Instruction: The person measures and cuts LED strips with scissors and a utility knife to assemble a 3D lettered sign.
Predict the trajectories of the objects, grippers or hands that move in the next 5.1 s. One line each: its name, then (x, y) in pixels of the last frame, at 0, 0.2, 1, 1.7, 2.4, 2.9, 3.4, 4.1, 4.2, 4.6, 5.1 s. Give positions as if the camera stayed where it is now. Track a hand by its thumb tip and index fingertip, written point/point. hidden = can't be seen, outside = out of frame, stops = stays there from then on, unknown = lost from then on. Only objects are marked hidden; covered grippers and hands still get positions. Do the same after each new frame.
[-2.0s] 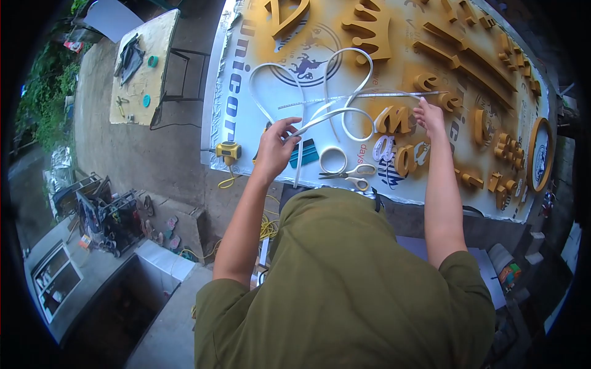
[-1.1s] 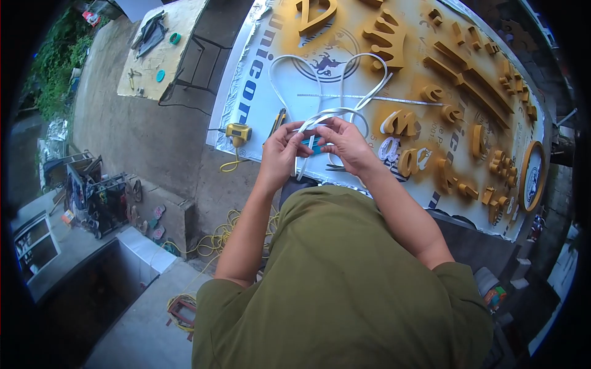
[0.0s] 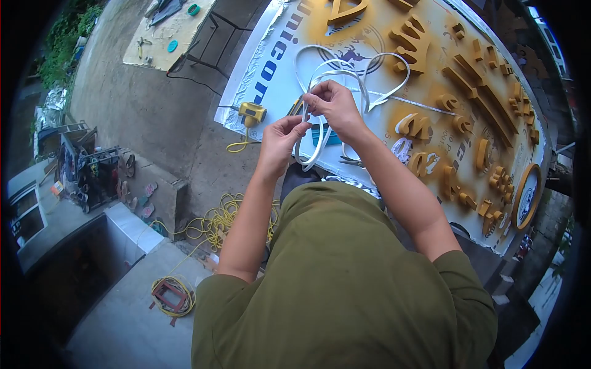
long white LED strip: (334, 73) (321, 65) (285, 77) (291, 77) (297, 79) (296, 83) (297, 88) stops
left hand: (307, 124)/(308, 119) (293, 113)/(294, 110) (240, 102)/(246, 106) (234, 113)/(239, 115) (248, 112)/(252, 115) (245, 122)/(250, 126) (248, 134)/(253, 137) (248, 131)/(253, 135) (249, 131)/(253, 134) (250, 134)/(255, 137) (255, 136)/(258, 139)
right hand: (304, 96)/(310, 96) (292, 97)/(298, 96) (302, 126)/(309, 133) (295, 112)/(308, 107) (329, 123)/(329, 117) (319, 113)/(316, 105) (326, 121)/(318, 106) (323, 120)/(313, 104) (322, 121)/(313, 106) (320, 119)/(314, 103) (291, 122)/(303, 112)

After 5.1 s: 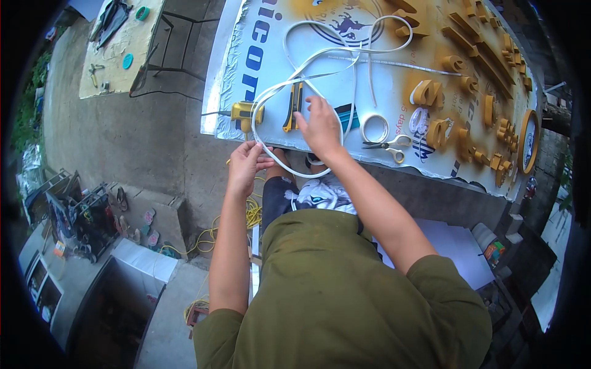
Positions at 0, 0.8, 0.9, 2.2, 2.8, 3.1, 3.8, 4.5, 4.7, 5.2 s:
yellow and black utility knife: (294, 107) (334, 144) (330, 149) (421, 108) (333, 148) (311, 151) (315, 153) (314, 157) (312, 159) (305, 165)
left hand: (260, 142)/(263, 144) (278, 130)/(279, 129) (282, 130)/(283, 129) (284, 131)/(279, 131) (282, 129)/(281, 132) (282, 129)/(281, 133) (280, 132)/(278, 133) (279, 134)/(272, 129) (287, 142)/(287, 137) (286, 153)/(306, 145)
right hand: (300, 116)/(311, 100) (329, 159)/(339, 146) (328, 165)/(337, 152) (409, 111)/(413, 103) (331, 160)/(334, 144) (315, 168)/(314, 146) (317, 168)/(314, 150) (319, 164)/(310, 158) (319, 166)/(309, 163) (312, 179)/(300, 167)

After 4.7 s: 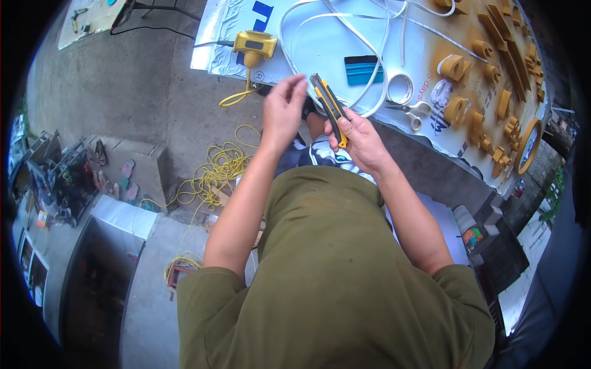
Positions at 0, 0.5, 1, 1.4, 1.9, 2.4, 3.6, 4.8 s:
long white LED strip: (334, 13) (334, 13) (334, 13) (334, 13) (340, 17) (350, 32) (345, 29) (343, 27)
yellow and black utility knife: (330, 108) (324, 115) (331, 120) (338, 114) (323, 101) (315, 95) (314, 96) (324, 109)
left hand: (304, 84)/(302, 78) (307, 96)/(329, 90) (318, 106)/(336, 97) (291, 91)/(291, 79) (296, 78)/(295, 71) (295, 76)/(294, 71) (298, 78)/(296, 70) (302, 87)/(297, 73)
right hand: (340, 118)/(326, 113) (334, 132)/(318, 115) (340, 126)/(325, 128) (337, 128)/(339, 117) (328, 121)/(327, 89) (321, 115)/(318, 85) (319, 119)/(319, 89) (336, 134)/(328, 102)

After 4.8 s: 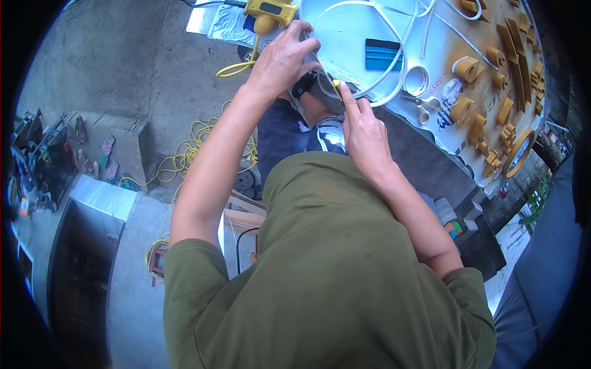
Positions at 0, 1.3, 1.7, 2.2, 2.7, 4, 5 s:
long white LED strip: (377, 6) (383, 20) stops
yellow and black utility knife: (340, 91) (344, 85) (344, 85) (343, 85) (343, 88) (344, 91) (349, 80)
left hand: (318, 64)/(315, 47) (321, 57)/(321, 50) (322, 57)/(319, 50) (322, 57)/(318, 51) (323, 58)/(319, 51) (327, 65)/(326, 57) (329, 55)/(330, 48)
right hand: (350, 119)/(345, 84) (357, 111)/(349, 77) (357, 113)/(349, 79) (355, 114)/(349, 80) (354, 116)/(349, 82) (354, 119)/(348, 84) (362, 108)/(354, 74)

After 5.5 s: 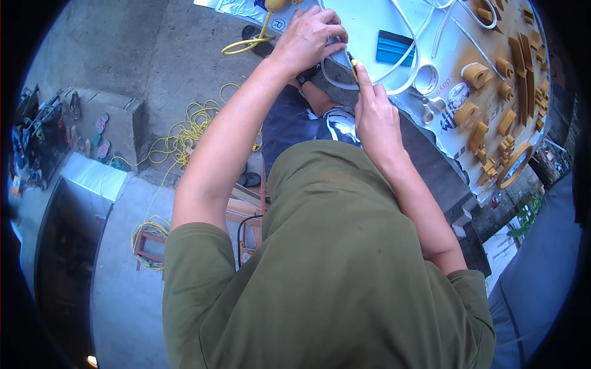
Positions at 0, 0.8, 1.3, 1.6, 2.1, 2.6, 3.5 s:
long white LED strip: (403, 16) (401, 12) (402, 13) (402, 13) (402, 13) outside outside
yellow and black utility knife: (356, 70) (357, 72) (357, 74) (357, 75) (357, 77) (359, 79) (394, 72)
right hand: (363, 100)/(361, 63) (363, 105)/(362, 66) (362, 108)/(363, 69) (363, 110)/(363, 71) (366, 112)/(364, 73) (366, 114)/(365, 75) (385, 84)/(398, 72)

